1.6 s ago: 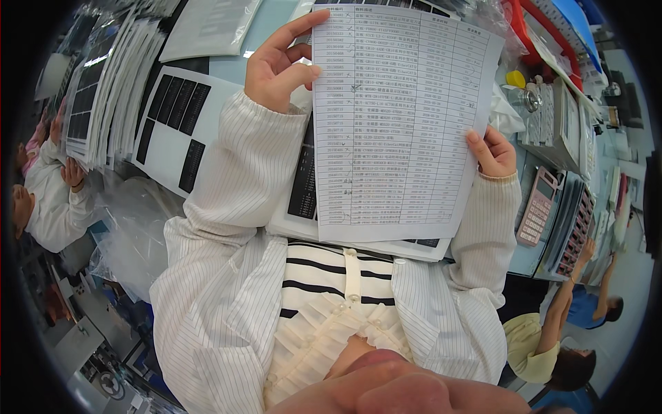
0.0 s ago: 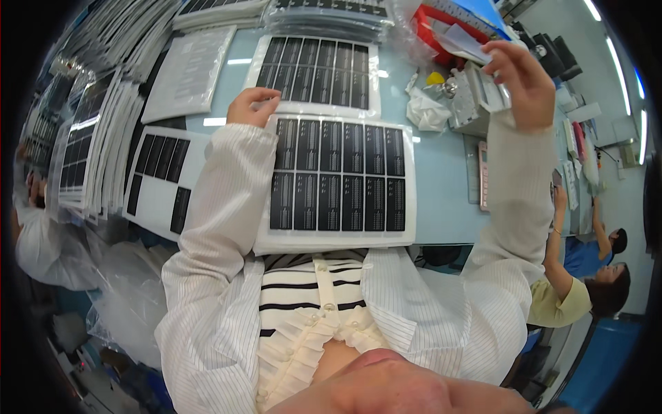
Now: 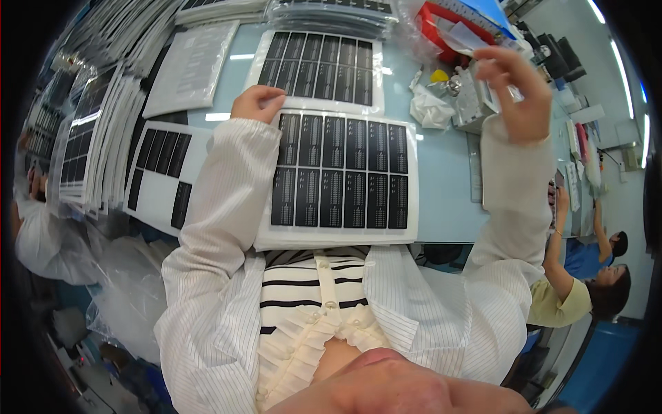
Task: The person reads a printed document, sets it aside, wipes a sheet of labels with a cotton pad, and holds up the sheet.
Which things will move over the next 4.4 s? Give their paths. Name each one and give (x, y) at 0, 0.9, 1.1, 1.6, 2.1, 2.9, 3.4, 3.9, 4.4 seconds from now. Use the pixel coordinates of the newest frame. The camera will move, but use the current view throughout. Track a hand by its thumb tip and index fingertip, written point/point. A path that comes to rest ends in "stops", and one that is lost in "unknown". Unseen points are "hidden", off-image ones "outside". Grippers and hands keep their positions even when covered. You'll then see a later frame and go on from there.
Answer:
sheet of twelve black labels: (342, 171) (342, 160) (344, 165) (348, 164) (361, 149) stops
left hand: (278, 101)/(278, 94) (276, 95)/(276, 92) (274, 93)/(274, 90) (282, 133)/(280, 133) (266, 112)/(264, 123) (262, 116)/(258, 128) stops
right hand: (486, 73)/(483, 57) (418, 138)/(418, 117) (416, 157)/(410, 143) (422, 139)/(419, 138) (449, 144)/(445, 143) (459, 150)/(452, 144) stops

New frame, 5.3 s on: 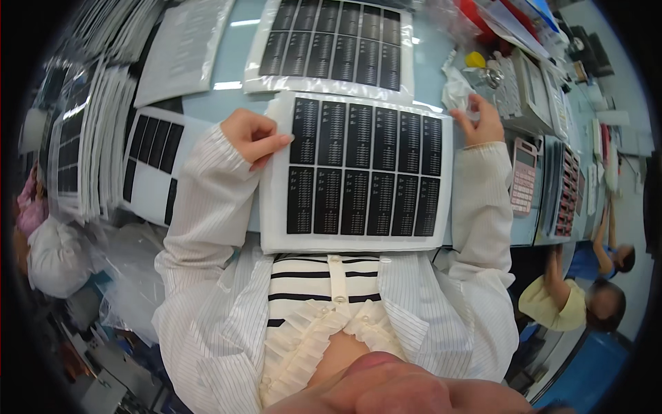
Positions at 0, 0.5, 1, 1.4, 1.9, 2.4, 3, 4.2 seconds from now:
sheet of twelve black labels: (369, 171) (354, 169) (356, 169) (356, 168) (356, 167) (359, 167) (369, 168) (365, 171)
white cotton pad: (457, 92) (380, 78) (321, 105) (299, 96) (370, 55) (332, 73) (488, 125) (478, 142)
left hand: (288, 140)/(264, 158) (290, 140)/(275, 154) (292, 139)/(270, 155) (291, 139)/(269, 157) (293, 141)/(266, 155) (290, 152)/(268, 154) (288, 152)/(265, 157) (280, 151)/(261, 157)
right hand: (460, 110)/(473, 100) (404, 96)/(389, 81) (349, 113)/(335, 109) (333, 113)/(322, 109) (379, 73)/(368, 65) (355, 94)/(331, 79) (509, 131)/(510, 116) (493, 146)/(496, 133)

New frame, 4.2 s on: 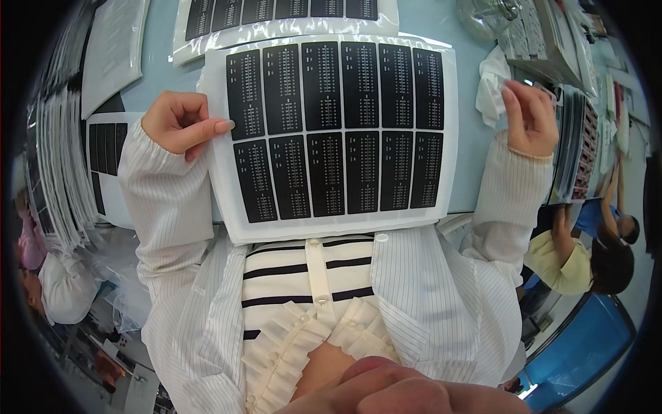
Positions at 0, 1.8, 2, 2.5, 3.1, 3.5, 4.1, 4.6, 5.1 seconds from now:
sheet of twelve black labels: (342, 130) (331, 123) (332, 121) (327, 123) (327, 117) (324, 118) stops
left hand: (226, 125)/(208, 137) (148, 141)/(152, 148) (147, 141)/(151, 149) (148, 143)/(152, 150) (149, 138)/(153, 149) (147, 139)/(150, 149) (144, 140)/(146, 151) (141, 139)/(146, 148) (138, 144)/(146, 146)
right hand: (512, 94)/(515, 79) (505, 130)/(498, 117) (507, 131)/(498, 117) (509, 125)/(494, 119) (505, 123)/(492, 109) (507, 122)/(493, 113) (505, 130)/(496, 121) (503, 133)/(493, 118) (503, 133)/(491, 118)

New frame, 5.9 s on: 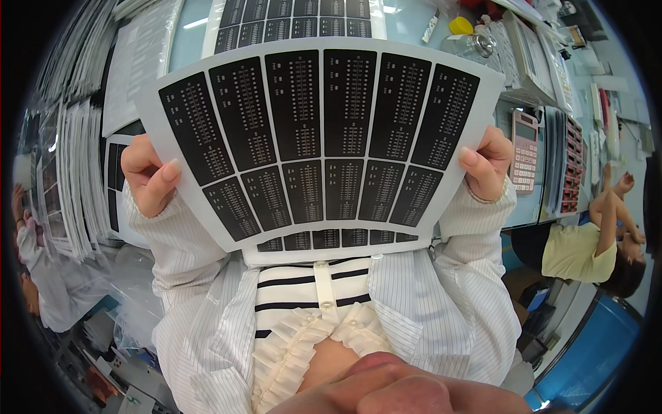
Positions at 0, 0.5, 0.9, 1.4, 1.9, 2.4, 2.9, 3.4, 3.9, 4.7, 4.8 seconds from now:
sheet of twelve black labels: (323, 157) (328, 157) (330, 158) (330, 158) (329, 154) (327, 156) (325, 156) (326, 163) (324, 169) (333, 170) (336, 169)
left hand: (176, 165)/(182, 169) (177, 165)/(184, 168) (179, 164)/(184, 169) (177, 165)/(180, 169) (175, 164)/(177, 171) (173, 164)/(174, 173) (176, 163)/(177, 170) (180, 141)/(179, 156) (176, 144)/(177, 160) (235, 151)/(220, 172) (231, 154)/(216, 174)
right hand: (467, 154)/(464, 157) (469, 158)/(463, 155) (469, 157)/(466, 160) (468, 160)/(464, 161) (467, 159)/(463, 160) (464, 157)/(461, 160) (465, 156)/(461, 159) (461, 138)/(438, 135) (459, 145)/(441, 150) (486, 117)/(494, 114) (484, 120)/(498, 114)

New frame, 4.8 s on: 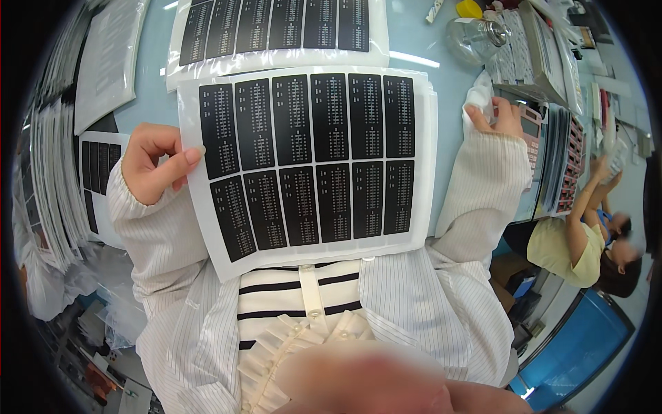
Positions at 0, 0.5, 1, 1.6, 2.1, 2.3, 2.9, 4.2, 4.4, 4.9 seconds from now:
sheet of twelve black labels: (314, 164) (315, 165) (311, 152) (298, 159) (301, 161) (304, 162) (308, 157) (334, 75) (329, 62) (329, 60)
white cotton pad: (479, 100) (406, 100) (464, 105) (379, 106) (417, 90) (415, 89) (444, 71) hidden hidden hidden
left hand: (194, 153)/(179, 176) (194, 155)/(181, 175) (177, 137)/(170, 155) (180, 142)/(175, 157) (185, 147)/(178, 166) (185, 147)/(179, 166) (194, 177)/(201, 167) (167, 133)/(170, 139) (150, 131)/(157, 132) (136, 122)/(152, 116)
right hand: (481, 107)/(496, 102) (431, 125)/(407, 97) (486, 98)/(478, 72) (409, 120)/(386, 106) (445, 113)/(423, 90) (432, 112)/(411, 90) (459, 88)/(464, 75) (491, 97)/(484, 91) (506, 91)/(500, 77) (533, 103)/(525, 82)

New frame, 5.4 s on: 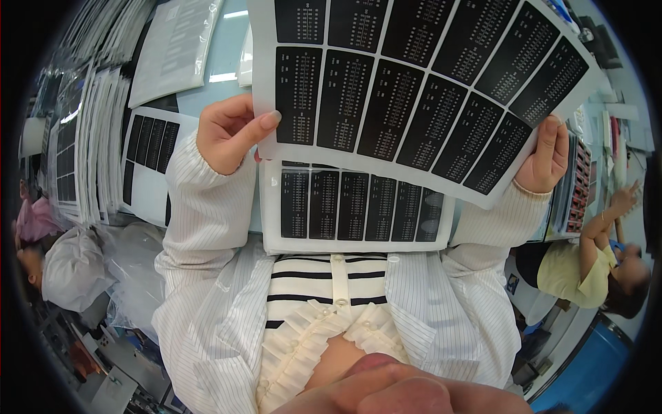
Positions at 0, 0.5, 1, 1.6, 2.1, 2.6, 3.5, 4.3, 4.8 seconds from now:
sheet of twelve black labels: (427, 70) (434, 75) (444, 80) (444, 80) (441, 80) (438, 82) (436, 80) (433, 79) (429, 78)
left hand: (267, 111)/(278, 108) (260, 125)/(266, 124) (265, 132)/(267, 128) (266, 132)/(266, 128) (265, 129)/(261, 131) (262, 129)/(258, 129) (260, 129)/(254, 131) (259, 128)/(256, 129) (255, 124)/(255, 127)

